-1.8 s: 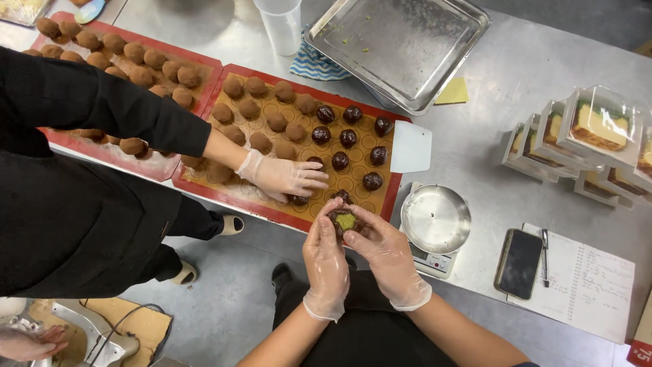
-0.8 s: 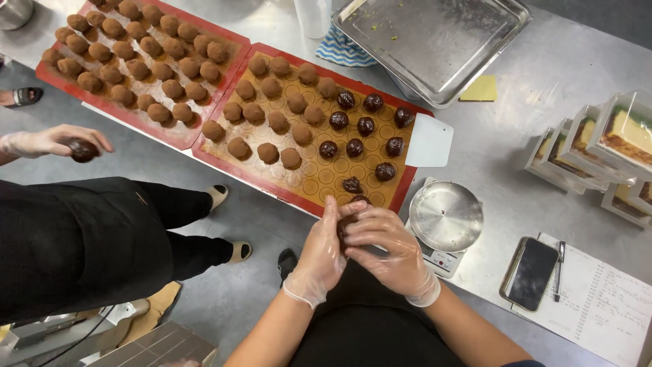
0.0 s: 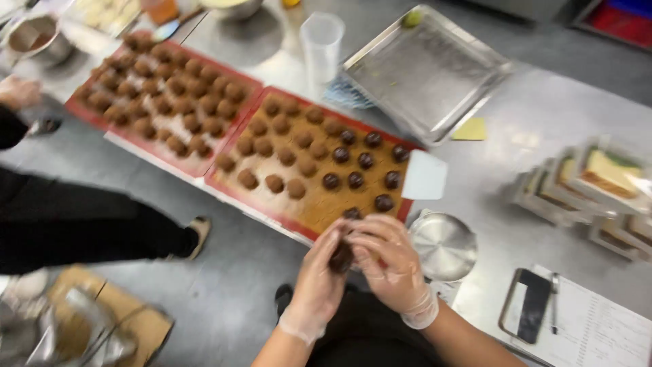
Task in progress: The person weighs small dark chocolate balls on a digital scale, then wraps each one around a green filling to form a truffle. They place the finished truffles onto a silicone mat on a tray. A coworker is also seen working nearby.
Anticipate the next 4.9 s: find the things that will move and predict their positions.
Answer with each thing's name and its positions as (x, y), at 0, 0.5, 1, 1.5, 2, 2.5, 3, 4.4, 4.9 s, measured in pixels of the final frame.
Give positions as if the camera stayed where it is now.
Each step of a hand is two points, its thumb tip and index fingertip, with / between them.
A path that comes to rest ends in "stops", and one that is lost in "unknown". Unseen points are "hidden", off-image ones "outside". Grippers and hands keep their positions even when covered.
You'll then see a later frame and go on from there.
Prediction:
dark chocolate truffle: (341, 255) (335, 250) (328, 244) (321, 239) (317, 249) (316, 241) (306, 243) (306, 236) (314, 204)
small dark chocolate dough ball: (351, 214) (351, 214) (351, 214) (351, 214) (351, 214) (351, 214) (351, 214) (351, 214) (365, 191)

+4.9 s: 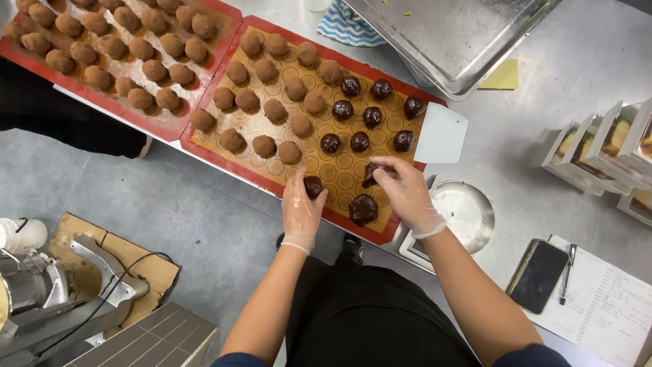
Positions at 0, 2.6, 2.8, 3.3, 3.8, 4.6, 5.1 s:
dark chocolate truffle: (312, 187) (355, 158) stops
small dark chocolate dough ball: (373, 174) (273, 250) (296, 221) (302, 249) (336, 246) (321, 239) (304, 229)
green filling ball: hidden hidden (413, 101) (401, 153) (393, 192) stops
left hand: (326, 193)/(304, 170) (274, 243)/(274, 229) (294, 226)/(297, 201) (300, 246)/(311, 223) (326, 255)/(324, 216) (302, 233)/(324, 234) (289, 241)/(304, 220)

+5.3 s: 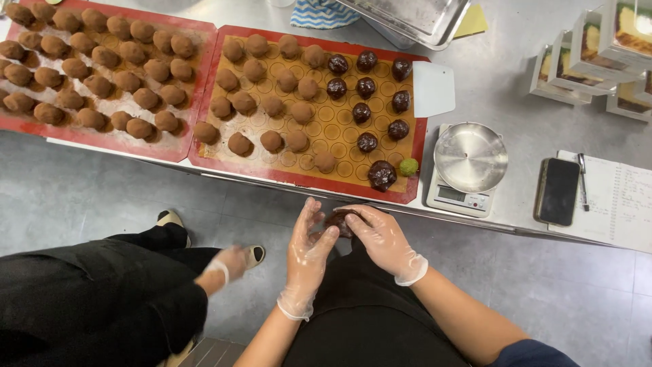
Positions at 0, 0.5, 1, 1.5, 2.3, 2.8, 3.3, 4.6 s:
small dark chocolate dough ball: (341, 221) (334, 220) (320, 212) (325, 209) (339, 222) (333, 222) (338, 245) (352, 209)
green filling ball: (409, 166) (409, 166) (388, 185) (359, 212) (344, 234) hidden hidden (357, 214)
left hand: (335, 231)/(321, 204) (316, 216)/(331, 211) (324, 222)/(319, 200) (334, 228)/(323, 196) (341, 250)/(338, 214) (334, 240)/(342, 213) (332, 239)/(338, 212) (329, 231)/(333, 217)
right hand: (349, 219)/(338, 214) (348, 222)/(343, 202) (411, 171)/(407, 155) (364, 221)/(353, 199) (355, 251)/(342, 211) (348, 257)/(349, 239) (347, 263)/(331, 229) (355, 203)/(346, 176)

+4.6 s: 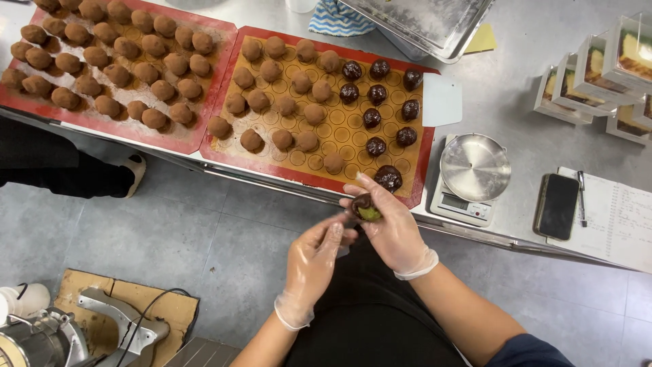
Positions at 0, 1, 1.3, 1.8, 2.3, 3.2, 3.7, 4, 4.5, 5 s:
small dark chocolate dough ball: (365, 207) (350, 219) (361, 208) (342, 212) (324, 214) (318, 223) (328, 218) (327, 213) (337, 213) (339, 233)
green filling ball: (369, 212) (349, 215) (356, 200) (344, 208) (325, 211) (319, 226) (329, 216) (331, 220) (334, 228) (337, 236)
left hand: (341, 227)/(345, 215) (340, 209)/(345, 201) (337, 214)/(338, 198) (346, 219)/(340, 194) (314, 212)/(321, 195) (292, 204)/(317, 210) (301, 202)/(323, 193) (308, 200)/(323, 199) (317, 198)/(336, 199) (322, 205)/(345, 200)
right hand: (368, 200)/(360, 175) (349, 229)/(348, 193) (365, 212)/(365, 181) (360, 225)/(354, 199) (341, 229)/(345, 205) (320, 236)/(324, 212) (324, 239)/(328, 193) (331, 238)/(324, 211) (342, 234)/(338, 219) (344, 242)/(338, 217)

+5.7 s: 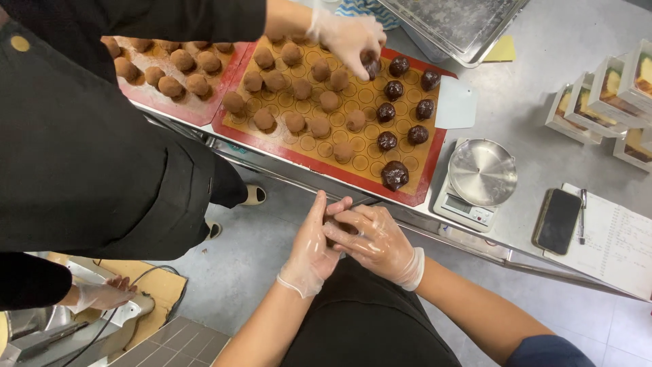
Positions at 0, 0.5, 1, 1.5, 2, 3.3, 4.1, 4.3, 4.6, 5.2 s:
small dark chocolate dough ball: (340, 226) (328, 210) (325, 205) (317, 213) (315, 209) hidden (330, 227) (320, 227) (318, 215) (406, 174)
large dark chocolate dough lump: (394, 174) (394, 174) (394, 174) (394, 174) (394, 174) (394, 174) (394, 174) (387, 170) (382, 171) (417, 220)
left hand: (317, 194)/(339, 207) (309, 200)/(326, 186) (306, 195)/(324, 196) (302, 197)/(321, 193) (298, 192)/(317, 200) (302, 198)/(331, 175) (315, 209)/(336, 212) (307, 220)/(326, 215) (305, 205)/(324, 207) (407, 184)/(406, 159)
right hand: (338, 254)/(324, 229) (333, 222)/(334, 205) (321, 223)/(324, 211) (316, 226)/(313, 203) (318, 221)/(320, 212) (320, 248)/(307, 219) (378, 177)/(386, 164) (383, 172)/(410, 163) (379, 177)/(395, 169) (426, 224)/(429, 202)

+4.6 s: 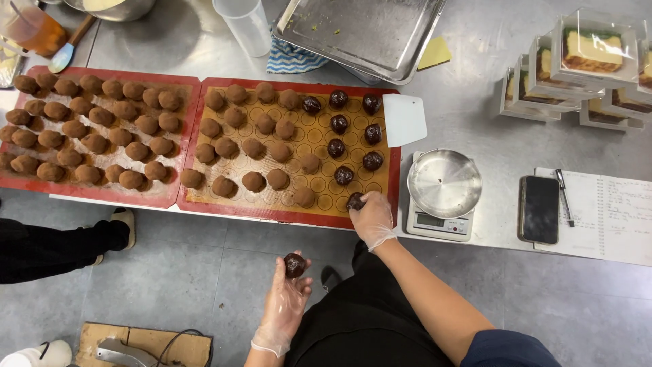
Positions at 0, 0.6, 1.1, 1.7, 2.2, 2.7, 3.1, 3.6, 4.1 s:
small dark chocolate dough ball: (294, 265) (373, 205) stops
large dark chocolate dough lump: (356, 202) (393, 250) (394, 236) (410, 215) (429, 216) (424, 196) (441, 197) (431, 197) (431, 197)
left hand: (278, 260)/(300, 255) (377, 214)/(369, 190) (369, 221)/(365, 195) (409, 207)/(415, 202) (448, 208)/(448, 206) (445, 195)/(440, 181) (464, 193)/(453, 172) (448, 214)/(443, 211) (373, 278)/(380, 278)
right hand: (352, 209)/(367, 197) (399, 255)/(400, 229) (407, 247)/(410, 222) (434, 220)/(436, 197) (482, 186)/(480, 183) (571, 164)/(554, 160) (521, 187)/(516, 189) (474, 210)/(462, 212) (407, 237)/(395, 239)

